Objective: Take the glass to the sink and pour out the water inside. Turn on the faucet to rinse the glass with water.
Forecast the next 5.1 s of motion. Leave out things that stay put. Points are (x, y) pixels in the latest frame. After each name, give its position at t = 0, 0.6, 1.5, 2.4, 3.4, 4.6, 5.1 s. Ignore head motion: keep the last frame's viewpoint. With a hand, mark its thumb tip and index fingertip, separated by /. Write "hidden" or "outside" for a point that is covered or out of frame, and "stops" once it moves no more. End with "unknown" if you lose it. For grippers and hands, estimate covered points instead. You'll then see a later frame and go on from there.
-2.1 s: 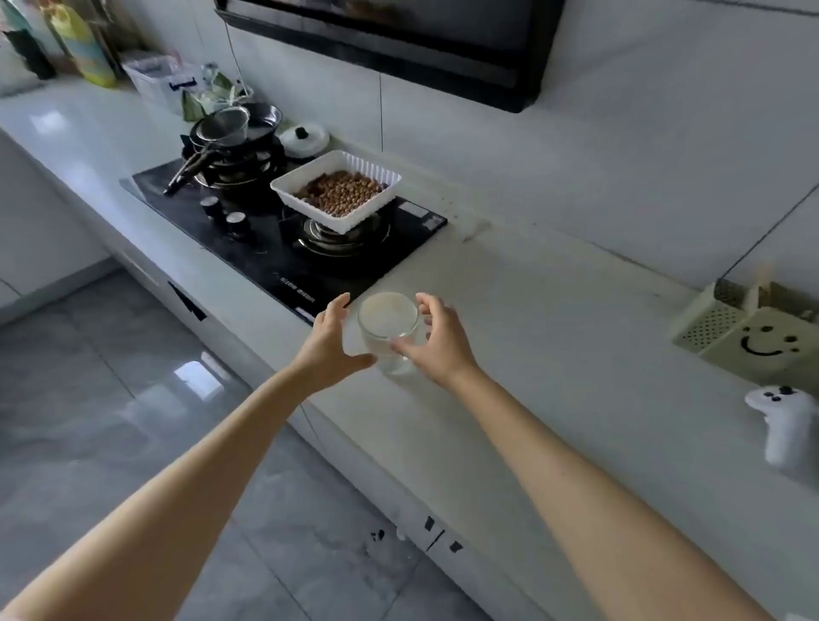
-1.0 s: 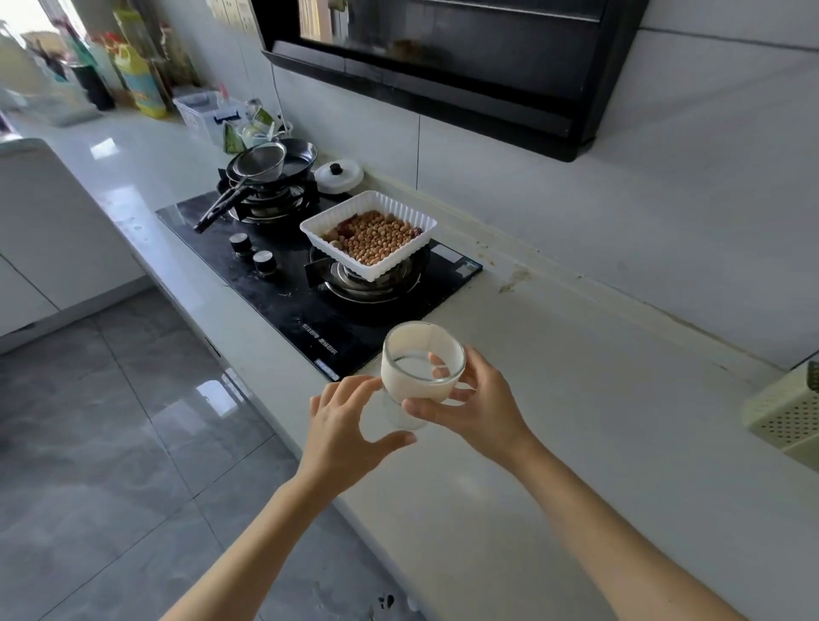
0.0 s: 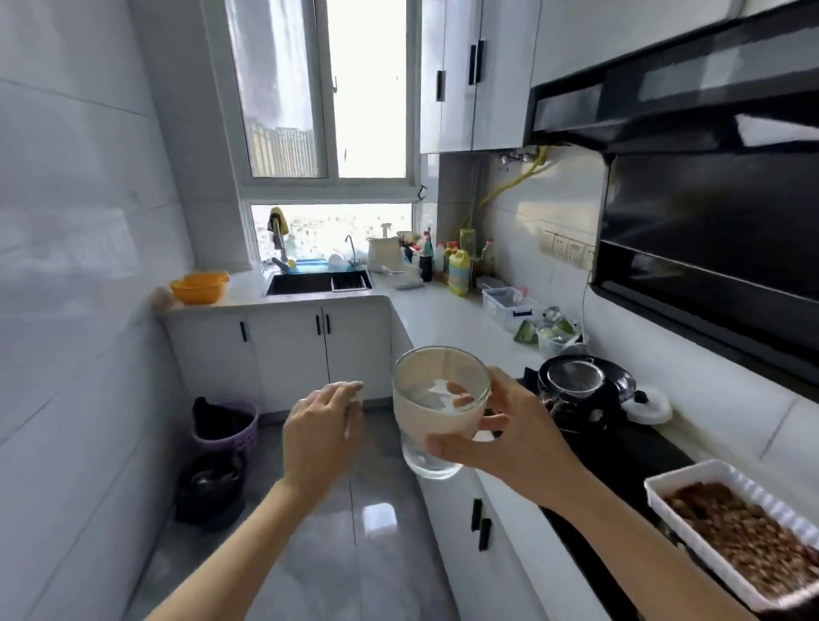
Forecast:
clear glass with cream band: (439, 410) (338, 303) (313, 255) (300, 253) (305, 283) (290, 272) (292, 270)
left hand: (355, 408)/(359, 391) (309, 293)/(308, 287) (280, 247)/(280, 248) (284, 255)/(284, 255) (287, 272)/(288, 273) (275, 264)/(273, 256) (272, 259)/(273, 258)
right hand: (432, 450)/(449, 382) (330, 318)/(343, 288) (304, 257)/(316, 251) (294, 254)/(303, 251) (305, 287)/(310, 278) (287, 276)/(291, 270) (287, 273)/(293, 268)

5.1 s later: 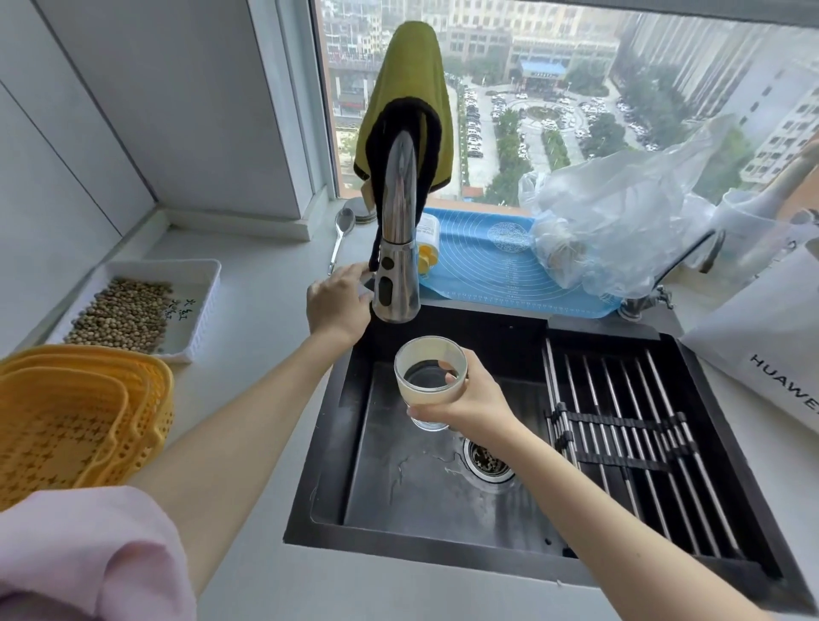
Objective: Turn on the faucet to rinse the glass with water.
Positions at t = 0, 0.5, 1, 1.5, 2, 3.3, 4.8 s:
clear glass with cream band: (430, 380) (412, 395) (404, 388) (399, 391) (400, 397) (421, 440) (391, 409)
left hand: (359, 295)/(361, 282) (346, 299)/(356, 298) (360, 292)/(373, 290) (361, 291)/(371, 286) stops
right hand: (410, 413)/(434, 355) (395, 429)/(417, 372) (385, 426)/(408, 363) (379, 424)/(401, 367) (380, 427)/(402, 370) (406, 426)/(411, 428) (369, 434)/(399, 386)

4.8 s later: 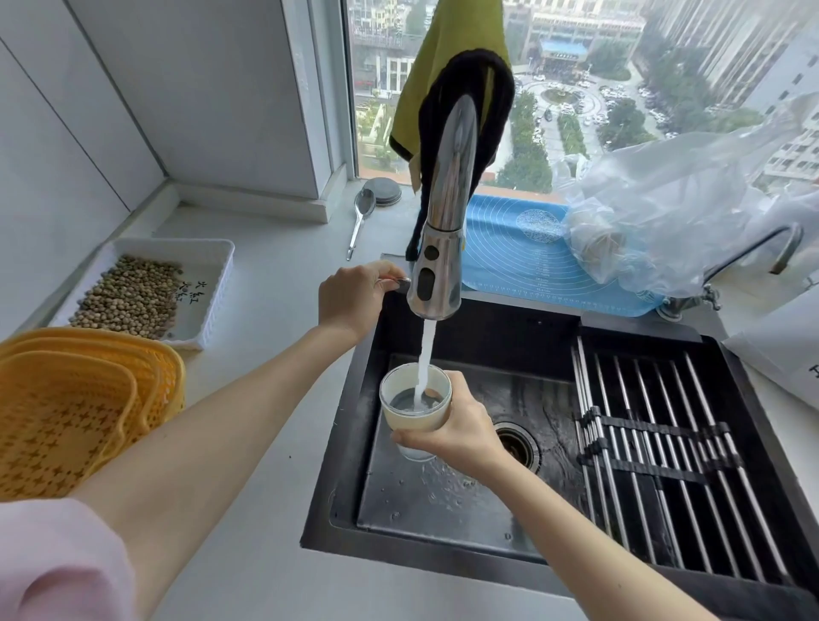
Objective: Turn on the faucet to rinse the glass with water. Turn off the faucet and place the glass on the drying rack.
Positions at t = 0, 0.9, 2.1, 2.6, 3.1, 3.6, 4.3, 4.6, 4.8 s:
clear glass with cream band: (416, 408) (421, 405) (433, 420) (457, 409) (533, 374) (708, 441) (643, 477) (652, 501) (653, 504)
left hand: (390, 275)/(401, 269) (389, 270)/(396, 263) (392, 257)/(392, 250) (385, 257)/(389, 250) (398, 296)/(383, 252) (523, 428)/(529, 426) (528, 439)/(534, 443) (566, 463)/(562, 463) (582, 471)/(578, 469)
right hand: (394, 436)/(425, 384) (397, 436)/(431, 380) (439, 390)/(424, 429) (468, 375)/(436, 419) (542, 350)/(514, 371) (739, 407)/(667, 437) (639, 446)/(632, 476) (643, 464)/(637, 494) (644, 474)/(642, 499)

